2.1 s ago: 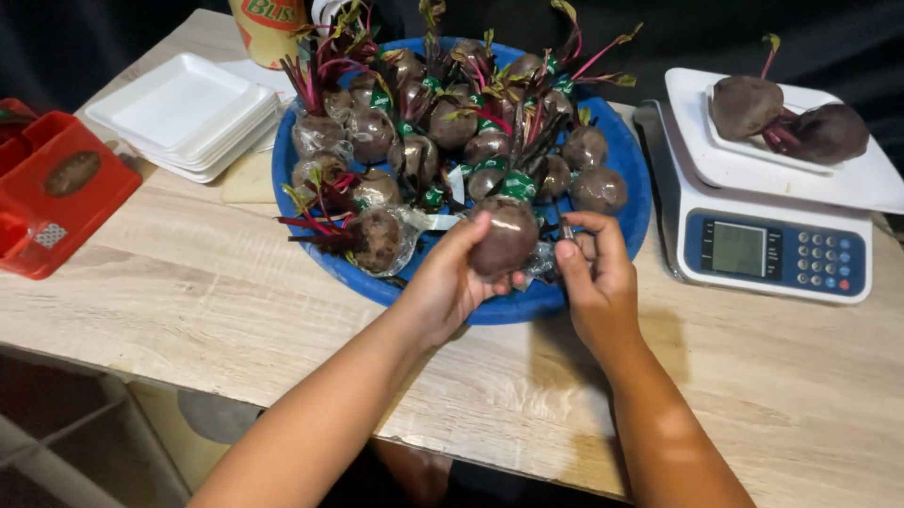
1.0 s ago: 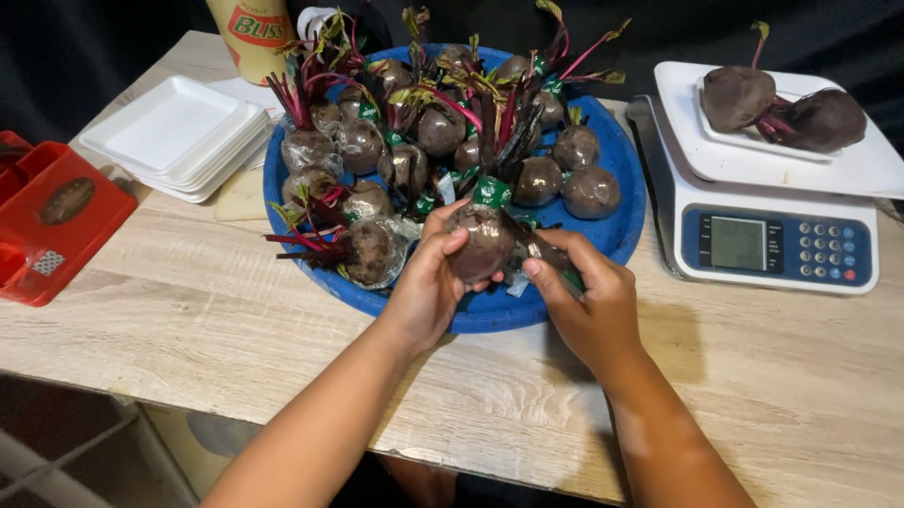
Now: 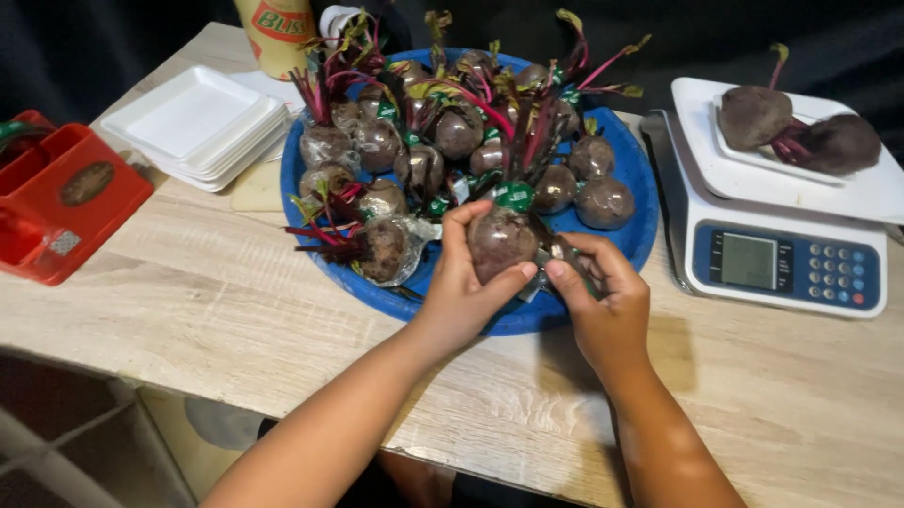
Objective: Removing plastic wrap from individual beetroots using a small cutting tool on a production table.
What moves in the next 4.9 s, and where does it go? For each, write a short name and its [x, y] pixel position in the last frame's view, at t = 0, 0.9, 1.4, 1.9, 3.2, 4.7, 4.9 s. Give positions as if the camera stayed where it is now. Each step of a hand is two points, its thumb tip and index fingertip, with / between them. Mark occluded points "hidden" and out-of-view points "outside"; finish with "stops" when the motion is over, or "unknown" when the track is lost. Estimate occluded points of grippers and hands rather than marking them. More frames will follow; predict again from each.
right hand: [550, 260]/[561, 235] [573, 252]/[560, 244] [567, 263]/[567, 243] [564, 263]/[565, 244] stops

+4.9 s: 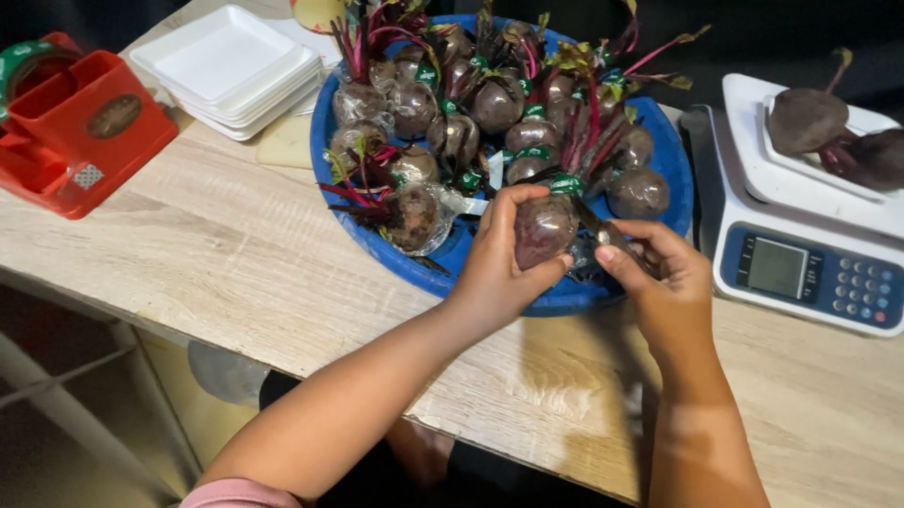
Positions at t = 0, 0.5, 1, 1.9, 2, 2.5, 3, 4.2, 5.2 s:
small knife with green handle: [616, 240] [593, 257] [603, 239] [600, 235] [600, 235] [602, 236] [621, 239] [630, 233] [610, 239]
left hand: [567, 261]/[543, 194] [571, 249]/[542, 188] [564, 235]/[537, 182] [558, 224]/[541, 199] [563, 232]/[544, 200] [576, 251]/[547, 203] [570, 243]/[544, 202] [580, 251]/[558, 207] [530, 198]/[549, 203]
right hand: [597, 247]/[612, 221] [596, 241]/[593, 224] [603, 249]/[603, 229] [594, 244]/[601, 222] [598, 243]/[604, 222] [597, 244]/[601, 224] [605, 244]/[623, 221] [612, 245]/[635, 219] [596, 241]/[608, 217]

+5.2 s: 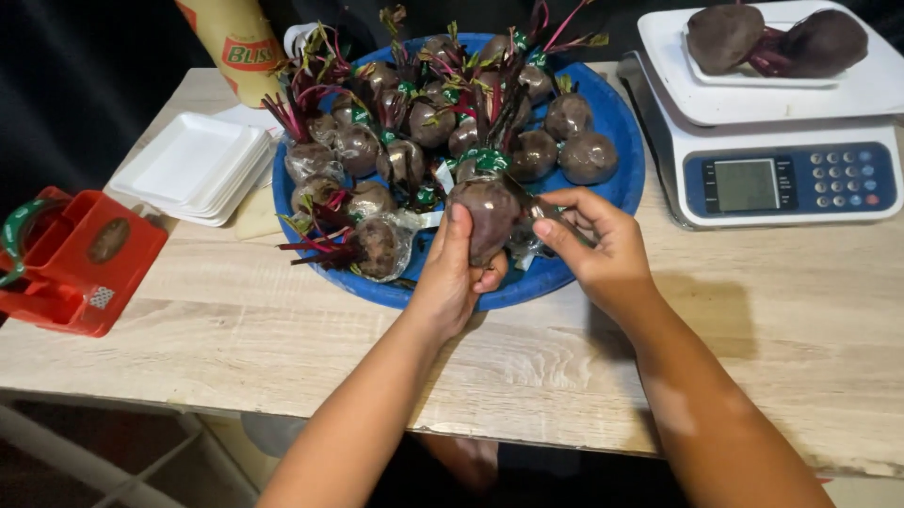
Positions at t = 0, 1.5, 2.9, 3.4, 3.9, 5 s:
small knife with green handle: [549, 214] [550, 219] [573, 209] [553, 209] [577, 203] [589, 212]
left hand: [457, 202]/[482, 199] [482, 214]/[469, 184] [516, 227]/[482, 197] [527, 235]/[480, 197] [515, 224]/[487, 196] [450, 202]/[471, 198]
right hand: [537, 220]/[542, 195] [539, 223]/[537, 202] [562, 218]/[569, 192] [542, 215]/[549, 191] [567, 218]/[574, 189] [589, 190]/[580, 178]

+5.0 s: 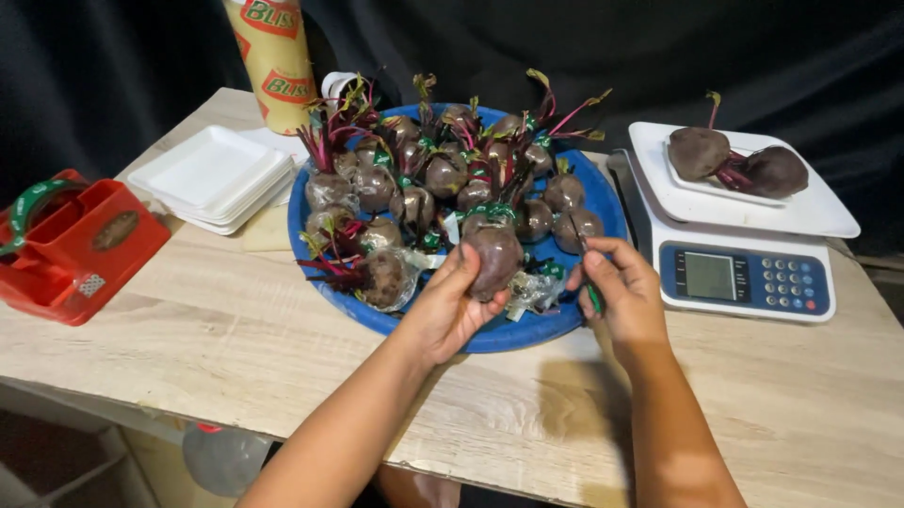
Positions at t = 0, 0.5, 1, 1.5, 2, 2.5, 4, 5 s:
small knife with green handle: [588, 271] [569, 262] [556, 270] [559, 268] [558, 266] [635, 251] [564, 272] [555, 271]
left hand: [472, 242]/[488, 242] [500, 265]/[498, 236] [511, 276]/[487, 236] [517, 279]/[492, 238] [528, 284]/[500, 249] [514, 271]/[487, 246] [505, 269]/[493, 248] [521, 283]/[493, 249]
right hand: [590, 252]/[583, 240] [560, 271]/[570, 247] [545, 277]/[554, 256] [546, 273]/[555, 252] [544, 270]/[557, 250] [605, 254]/[619, 238] [553, 282]/[562, 262] [545, 272]/[551, 259]

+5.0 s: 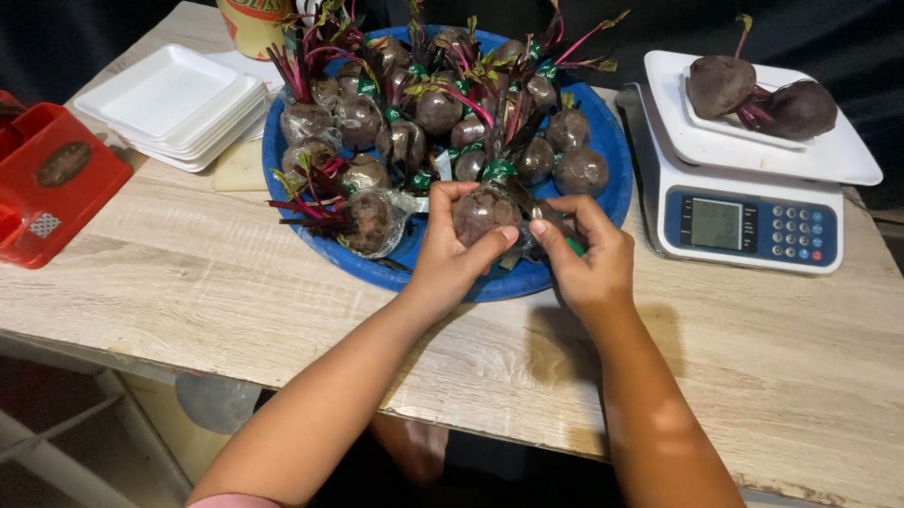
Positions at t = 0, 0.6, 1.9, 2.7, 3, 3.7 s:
plastic-wrapped beetroot with green tape: [486, 217] [495, 216] [509, 201] [517, 214] [522, 218] [505, 210]
small knife with green handle: [551, 222] [554, 210] [613, 193] [617, 209] [622, 207] [638, 202]
left hand: [513, 233]/[484, 196] [515, 229]/[487, 195] [538, 214]/[494, 181] [546, 235]/[515, 188] [544, 226]/[515, 187] [492, 172]/[513, 202]
right hand: [540, 223]/[547, 208] [541, 214]/[558, 197] [600, 194]/[613, 184] [582, 191]/[585, 189] [585, 193]/[588, 194] [604, 199]/[608, 203]

